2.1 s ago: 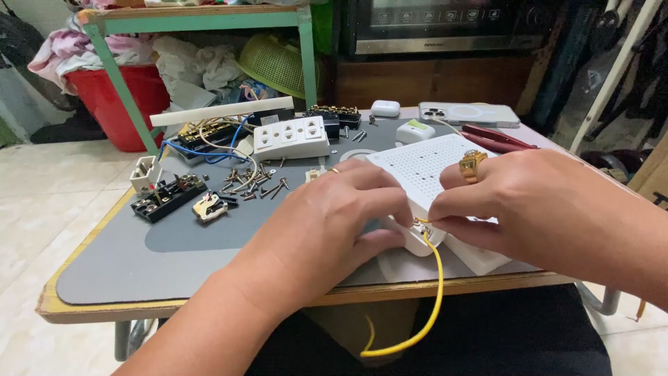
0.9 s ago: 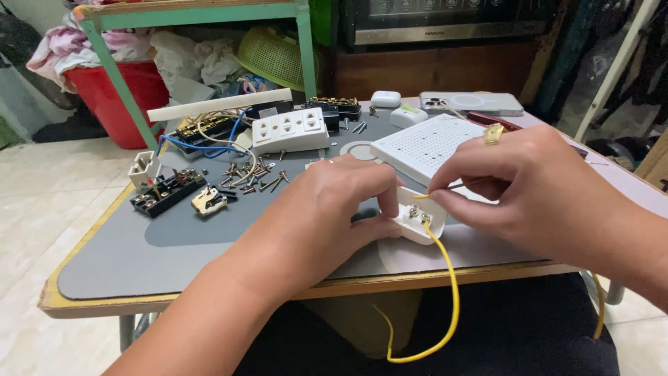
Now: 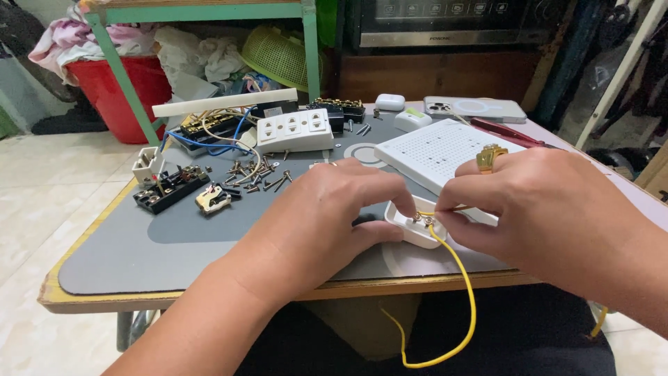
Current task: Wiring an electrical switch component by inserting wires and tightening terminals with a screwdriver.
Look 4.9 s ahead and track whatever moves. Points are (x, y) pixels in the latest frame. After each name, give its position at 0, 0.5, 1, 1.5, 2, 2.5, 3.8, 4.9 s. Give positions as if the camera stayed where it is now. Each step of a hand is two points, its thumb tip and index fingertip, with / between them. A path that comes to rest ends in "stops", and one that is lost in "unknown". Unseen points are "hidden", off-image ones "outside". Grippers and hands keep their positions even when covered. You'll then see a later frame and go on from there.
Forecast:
yellow wire: (471, 330) (476, 329) (480, 329) (475, 328) (490, 327) (495, 326) (496, 325) (490, 324)
yellow wire: (457, 208) (465, 204) (459, 200) (454, 196) (455, 198) (629, 294) (580, 315) (468, 210)
left hand: (404, 237)/(406, 217) (405, 236)/(408, 223) (403, 235)/(409, 221) (399, 238)/(410, 214) (408, 234)/(410, 219) (406, 234)/(408, 220) (410, 227)/(415, 225) (408, 224)/(418, 228)
right hand: (445, 211)/(459, 218) (450, 214)/(452, 222) (452, 210)/(462, 230) (451, 206)/(458, 222) (442, 212)/(451, 225) (439, 210)/(437, 221) (434, 215)/(429, 221) (434, 253)/(439, 228)

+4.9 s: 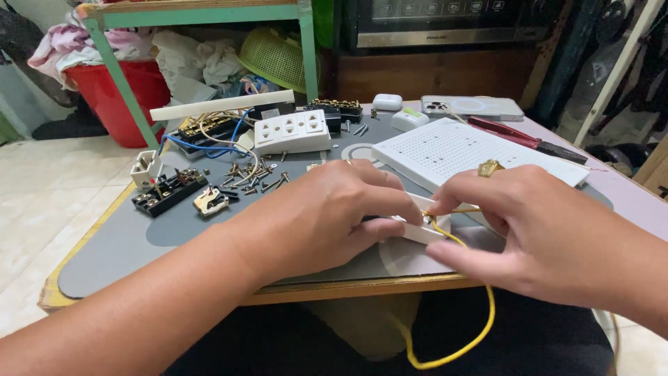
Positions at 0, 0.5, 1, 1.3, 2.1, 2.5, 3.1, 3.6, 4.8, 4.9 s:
small white switch housing: (422, 220) (417, 220) (417, 222) (413, 221) (418, 219) (421, 220) (411, 220) (402, 220) (396, 222) (396, 223)
yellow wire: (488, 325) (505, 321) (512, 324) (510, 327) (505, 328) (506, 328) (503, 330) (508, 327) stops
yellow wire: (467, 211) (463, 213) (607, 348) (592, 355) (587, 358) (590, 356) (589, 358) (606, 331) (606, 308) (606, 305)
black screwdriver with blue cap: (328, 255) (328, 255) (328, 255) (328, 255) (328, 255) (328, 255) (328, 255) (338, 187) (377, 131) (374, 132)
left hand: (405, 226)/(416, 229) (402, 199)/(407, 206) (401, 217)/(399, 222) (414, 218)/(383, 196) (411, 229)/(413, 199) (414, 226)/(413, 199) (395, 199)/(389, 173) (343, 184)/(330, 209) (376, 139)/(369, 65) (381, 135)/(361, 67)
right hand: (432, 254)/(438, 229) (438, 249)/(438, 228) (436, 248)/(438, 228) (436, 250)/(436, 228) (427, 247)/(438, 232) (432, 245)/(439, 236) (428, 252)/(429, 230) (423, 246)/(433, 229) (416, 243)/(426, 232) (417, 245)/(424, 232)

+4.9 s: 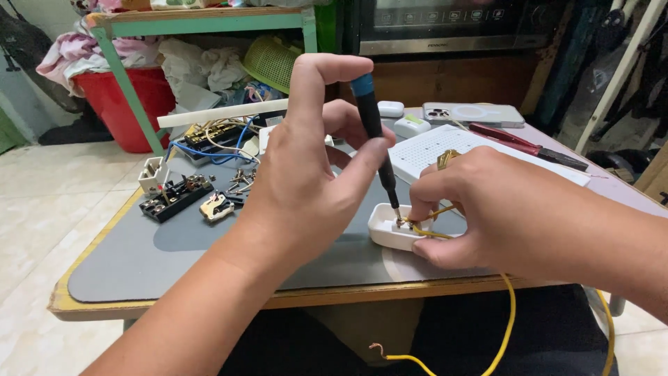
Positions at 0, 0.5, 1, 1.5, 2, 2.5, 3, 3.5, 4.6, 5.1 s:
small white switch housing: (398, 228) (398, 228) (398, 228) (399, 228) (400, 228) (411, 232) (418, 228) (402, 229) (406, 222) (407, 220)
yellow wire: (509, 330) (509, 329) (512, 330) (515, 327) (516, 326) (510, 333) (506, 334) (510, 337) (499, 319) (484, 317)
yellow wire: (605, 308) (604, 300) (605, 298) (605, 295) (605, 298) (589, 335) (580, 338) (569, 334) (521, 293) (506, 287)
black screwdriver with blue cap: (377, 141) (384, 143) (380, 143) (383, 141) (365, 134) (354, 173) (379, 197) (361, 160) (362, 198) (363, 190)
left hand: (383, 142)/(364, 77) (392, 131)/(377, 72) (400, 127)/(369, 81) (377, 132)/(375, 78) (376, 119)/(347, 73) (394, 216)/(391, 226) (409, 241)/(405, 239) (384, 207)/(391, 219) (399, 220)/(401, 212) (399, 216)/(397, 212)
right hand: (418, 249)/(425, 236) (419, 248)/(425, 237) (420, 248)/(427, 235) (423, 246)/(420, 232) (425, 249)/(426, 235) (422, 260)/(431, 241) (421, 250)/(419, 241) (414, 234)/(414, 220) (414, 215)/(412, 203) unknown

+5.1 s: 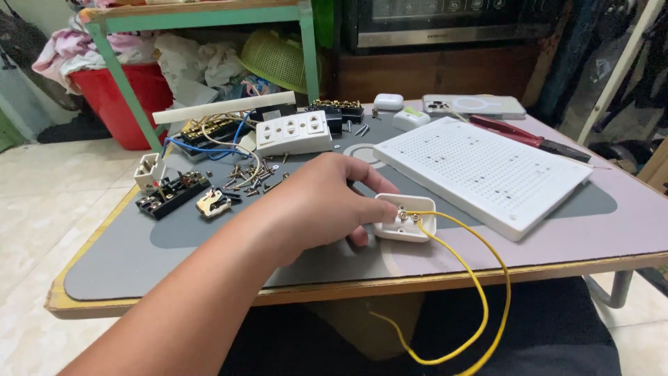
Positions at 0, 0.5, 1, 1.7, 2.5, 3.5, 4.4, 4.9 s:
yellow wire: (484, 319) (486, 319) (351, 295) (322, 285) (321, 285) (328, 277) stops
yellow wire: (507, 287) (512, 288) (428, 325) (356, 306) (350, 308) (332, 294) stops
black screwdriver with blue cap: (357, 189) (357, 188) (355, 162) (345, 143) (366, 143) (367, 142) (372, 137) (372, 138)
left hand: (396, 214)/(394, 210) (398, 212)/(395, 206) (399, 200)/(391, 173) (362, 117)/(321, 77) (378, 139)/(374, 67) (376, 140)/(383, 72) (388, 134)/(361, 73) (387, 135)/(360, 77)

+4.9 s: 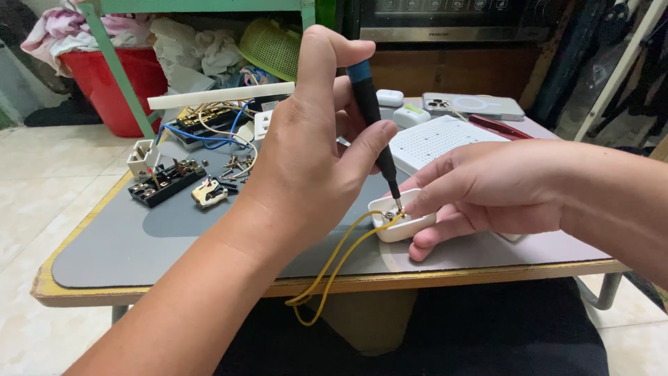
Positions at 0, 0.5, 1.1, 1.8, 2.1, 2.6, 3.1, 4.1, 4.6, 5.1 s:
yellow wire: (330, 283) (331, 282) (331, 279) (334, 281) (337, 283) (350, 284) (333, 281) (329, 276) (326, 279) (322, 297)
black screwdriver with blue cap: (375, 128) (383, 129) (376, 126) (375, 126) (374, 127) (373, 127) (372, 127) (374, 127) (340, 103) (357, 156)
left hand: (390, 126)/(366, 65) (395, 128)/(381, 56) (382, 120)/(360, 65) (384, 124)/(361, 65) (383, 122)/(357, 65) (385, 121)/(357, 66) (380, 123)/(355, 62) (382, 124)/(360, 59) (338, 87)/(322, 14) (386, 209)/(363, 237)
right hand: (405, 209)/(400, 199) (403, 212)/(398, 207) (403, 209)/(397, 198) (408, 209)/(399, 196) (406, 208)/(398, 200) (399, 196)/(389, 213) (403, 206)/(398, 202) (406, 209)/(399, 195) (409, 212)/(385, 208) (406, 211)/(385, 206)

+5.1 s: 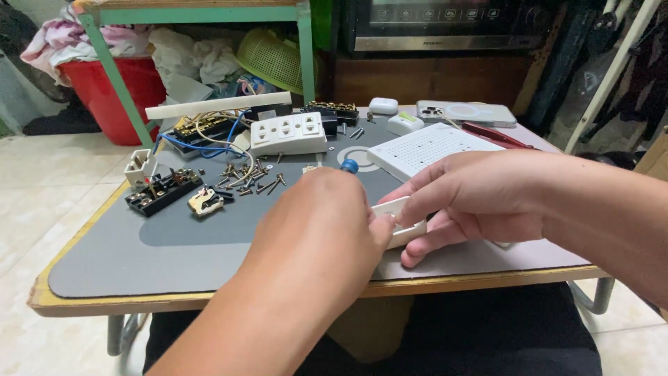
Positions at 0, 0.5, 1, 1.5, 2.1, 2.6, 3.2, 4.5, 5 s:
yellow wire: (316, 307) (312, 327) (334, 323) (331, 316) (333, 323) (331, 325) (317, 324) (314, 346) hidden
black screwdriver with blue cap: (349, 168) (353, 165) (349, 166) (349, 168) (342, 175) (343, 172) (336, 168) (346, 166) (363, 159)
left hand: (378, 219)/(355, 247) (389, 222)/(351, 224) (381, 224)/(359, 244) (401, 217)/(364, 246) (377, 223)/(370, 243) (390, 218)/(370, 245) (373, 223)/(367, 235) (378, 226)/(380, 233) (373, 230)/(373, 238)
right hand: (398, 221)/(378, 216) (387, 223)/(375, 220) (394, 220)/(379, 214) (389, 223)/(374, 222) (383, 216)/(377, 218) (382, 221)/(382, 220) (388, 216)/(378, 212) stops

